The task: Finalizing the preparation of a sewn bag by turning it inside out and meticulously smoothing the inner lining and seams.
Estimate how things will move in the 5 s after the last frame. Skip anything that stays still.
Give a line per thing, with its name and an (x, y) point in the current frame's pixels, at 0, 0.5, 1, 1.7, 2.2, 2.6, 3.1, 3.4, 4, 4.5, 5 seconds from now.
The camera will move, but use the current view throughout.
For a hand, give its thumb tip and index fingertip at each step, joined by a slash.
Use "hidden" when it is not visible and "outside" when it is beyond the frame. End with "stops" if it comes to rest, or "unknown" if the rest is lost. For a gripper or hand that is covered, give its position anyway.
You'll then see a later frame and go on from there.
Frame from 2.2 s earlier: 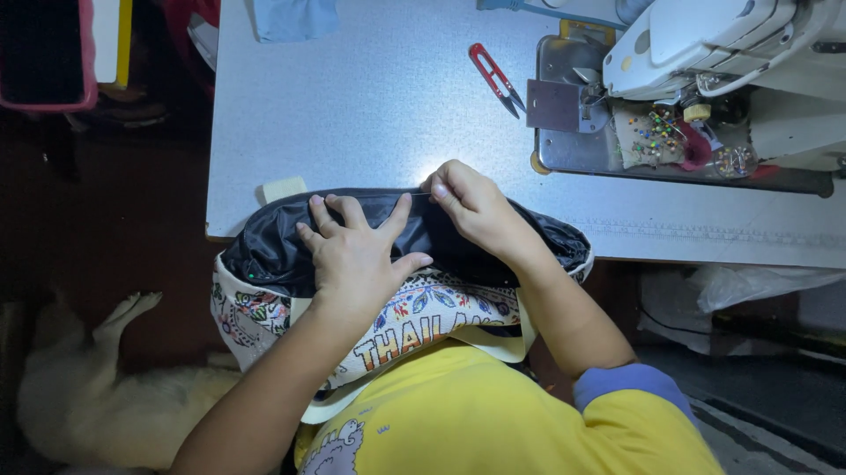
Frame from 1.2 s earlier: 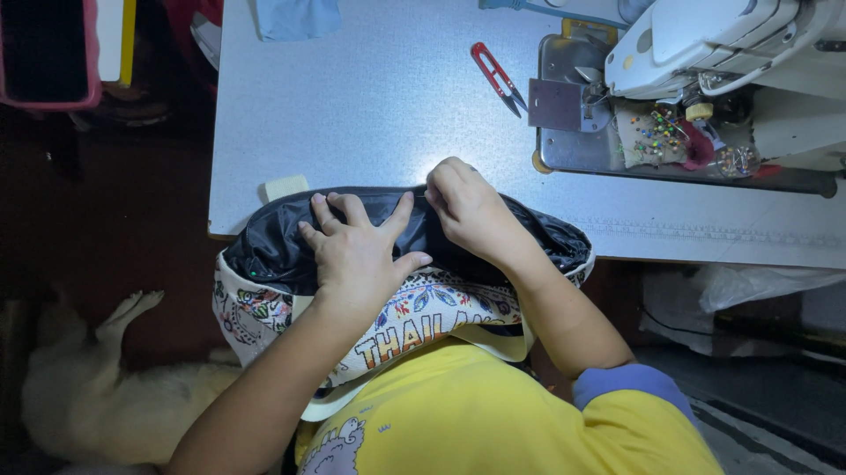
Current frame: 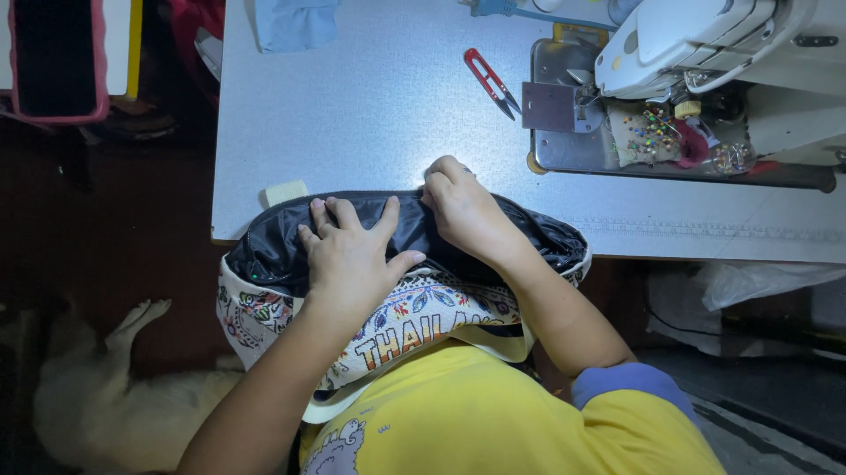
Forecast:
Thailand-print tote bag with black lining: (404, 286) (405, 285) (405, 285) (406, 286) (406, 285) (406, 285) (407, 285) (407, 286) (402, 286) (411, 286) (415, 307)
left hand: (416, 252)/(393, 200) (418, 253)/(396, 202) (418, 254)/(395, 203) (414, 255)/(389, 202) (416, 256)/(390, 206) (418, 256)/(393, 209) (413, 257)/(395, 205) (414, 256)/(397, 204) (408, 257)/(397, 204) (411, 204)/(406, 176) (383, 247)/(372, 244)
right hand: (424, 195)/(432, 201) (420, 195)/(429, 204) (413, 196)/(428, 201) (415, 194)/(425, 197) (412, 196)/(421, 201) (411, 196)/(423, 200) (424, 196)/(425, 199) (425, 195)/(426, 194) (430, 180)/(432, 175) (580, 279)/(593, 255) (567, 284)/(571, 264)

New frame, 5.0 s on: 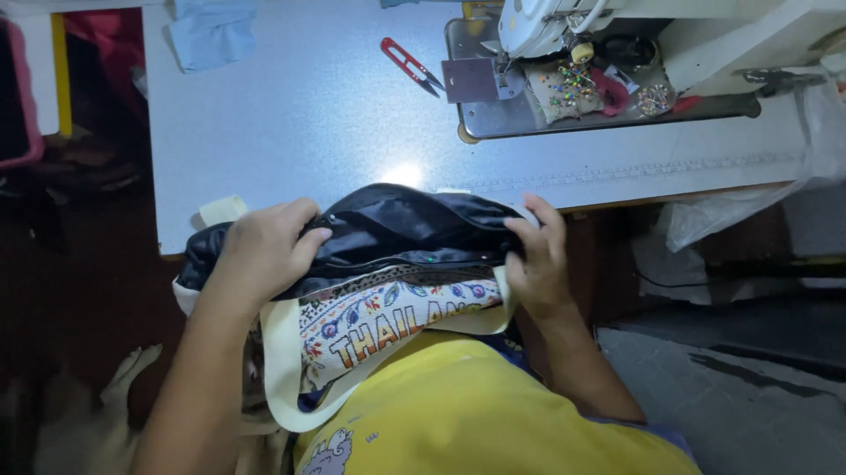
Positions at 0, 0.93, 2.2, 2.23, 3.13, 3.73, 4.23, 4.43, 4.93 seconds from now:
Thailand-print tote bag with black lining: (364, 288) (342, 285) (333, 269) (333, 270) (339, 276) (341, 276) (337, 282) stops
left hand: (322, 235)/(311, 234) (240, 203)/(240, 195) unknown
right hand: (512, 244)/(506, 221) (505, 194)/(489, 172) (423, 224)/(416, 211) (421, 223)/(414, 208) (432, 196)/(421, 187) (431, 196)/(430, 179) (447, 205)/(444, 210) (438, 195)/(431, 195) (398, 193)/(402, 184)

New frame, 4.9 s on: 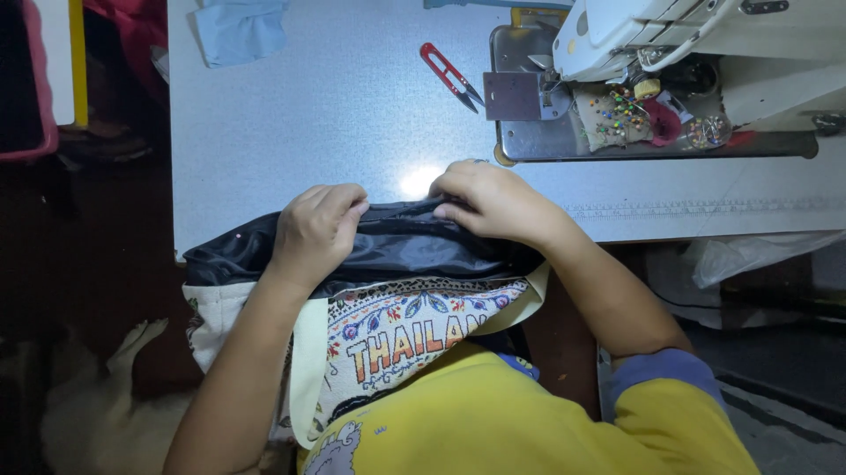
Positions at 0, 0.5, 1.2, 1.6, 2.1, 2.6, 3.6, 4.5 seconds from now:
left hand: (364, 204)/(364, 199) (370, 212)/(368, 202) (356, 205)/(354, 185) (351, 196)/(353, 183) (347, 199)/(351, 198) (348, 202)/(350, 199) (347, 216)/(349, 202) (339, 215)/(344, 197)
right hand: (434, 209)/(439, 199) (435, 209)/(436, 194) (427, 192)/(435, 190) (426, 192)/(434, 186) (431, 188)/(425, 193) (426, 205)/(424, 205) (428, 196)/(431, 190) (431, 197)/(432, 192)

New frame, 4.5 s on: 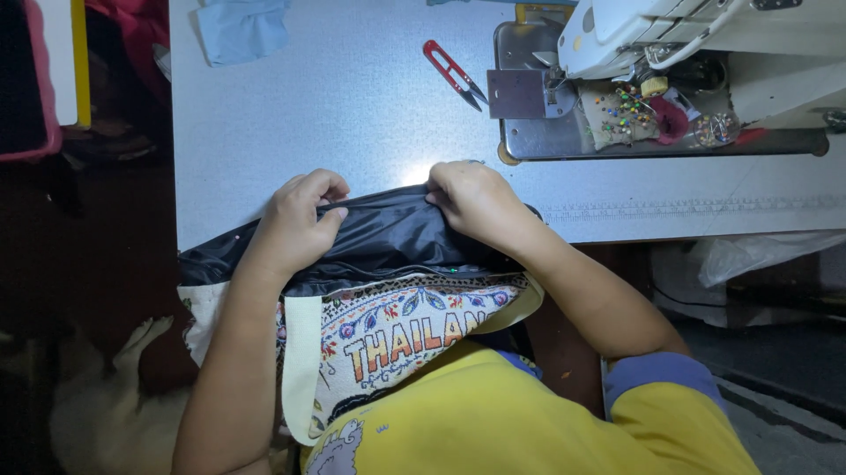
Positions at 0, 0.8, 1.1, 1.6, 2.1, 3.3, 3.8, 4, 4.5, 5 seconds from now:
left hand: (340, 215)/(346, 198) (337, 208)/(347, 198) (332, 209)/(342, 197) (331, 221)/(336, 193) (336, 250)/(343, 245) (379, 223)/(389, 190) (293, 214)/(304, 201) (295, 210)/(305, 195) (315, 195)/(320, 193) (412, 204)/(420, 187)
right hand: (433, 197)/(435, 192) (423, 198)/(421, 189) (424, 199)/(427, 196) (430, 193)/(429, 194) (446, 221)/(449, 217) (444, 194)/(442, 197) (428, 196)/(416, 187) (429, 195)/(427, 183) (429, 189)/(426, 186) (432, 190)/(429, 190)

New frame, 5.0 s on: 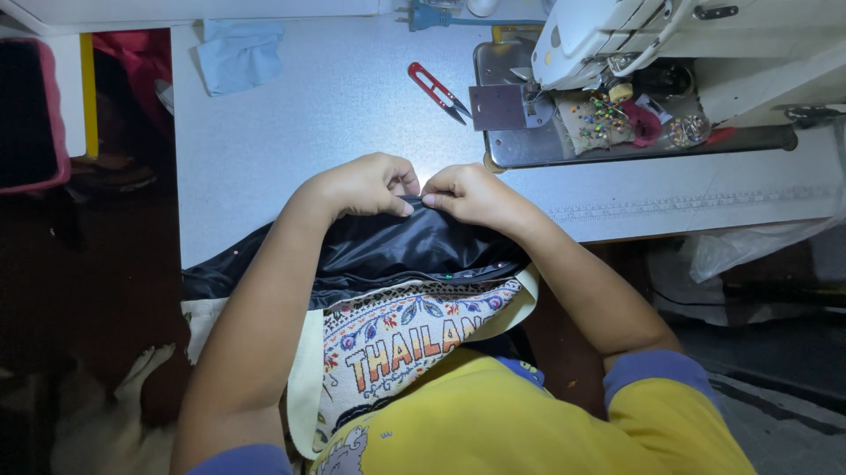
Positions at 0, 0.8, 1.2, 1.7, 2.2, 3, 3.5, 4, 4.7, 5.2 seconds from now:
Thailand-print tote bag with black lining: (362, 301) (363, 302) (361, 300) (349, 302) (346, 303) (346, 303) (346, 303) (347, 302) (366, 294) (375, 289)
left hand: (405, 214)/(413, 198) (405, 207)/(410, 189) (345, 210)/(353, 208) (319, 220)/(315, 214) (318, 222)/(315, 222) (381, 208)/(383, 210) (381, 207)/(383, 209) (383, 206)/(386, 206) (389, 214)/(389, 218) (393, 207)/(395, 217)
right hand: (424, 200)/(422, 200) (418, 201)/(419, 197) (419, 198)/(419, 200) (392, 203)/(389, 202) (393, 203)/(388, 199) (394, 203)/(395, 204) (396, 201)/(398, 202) (394, 202)/(394, 201) (675, 147)/(670, 136) (704, 134)/(705, 145)

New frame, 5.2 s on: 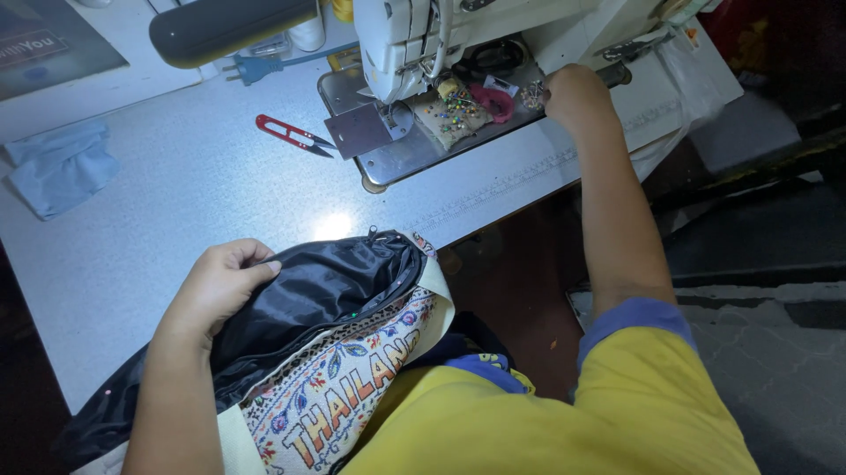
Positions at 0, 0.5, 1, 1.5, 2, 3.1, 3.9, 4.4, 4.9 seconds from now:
Thailand-print tote bag with black lining: (286, 354) (281, 358) (277, 363) (267, 376) (267, 372) (268, 373) (263, 378) (267, 378) (258, 381)
blue-headed sewing pin: hidden hidden (548, 94) (296, 256) (291, 253) (284, 257) (294, 266) (281, 271) (268, 276)
left hand: (276, 265)/(282, 274) (275, 266)/(281, 274) (273, 266)/(272, 277) (272, 269)/(277, 268) (268, 270)/(276, 270) (260, 273)/(271, 258) (265, 279)/(274, 253) (279, 283)/(279, 256) (244, 290)/(236, 257)
right hand: (548, 95)/(555, 103) (557, 96)/(560, 105) (554, 88)/(548, 100) (304, 262)/(310, 265) (297, 252)/(307, 257) (295, 255)/(297, 256) (295, 257)/(301, 263) (292, 262)/(304, 268) (374, 256)/(363, 230)

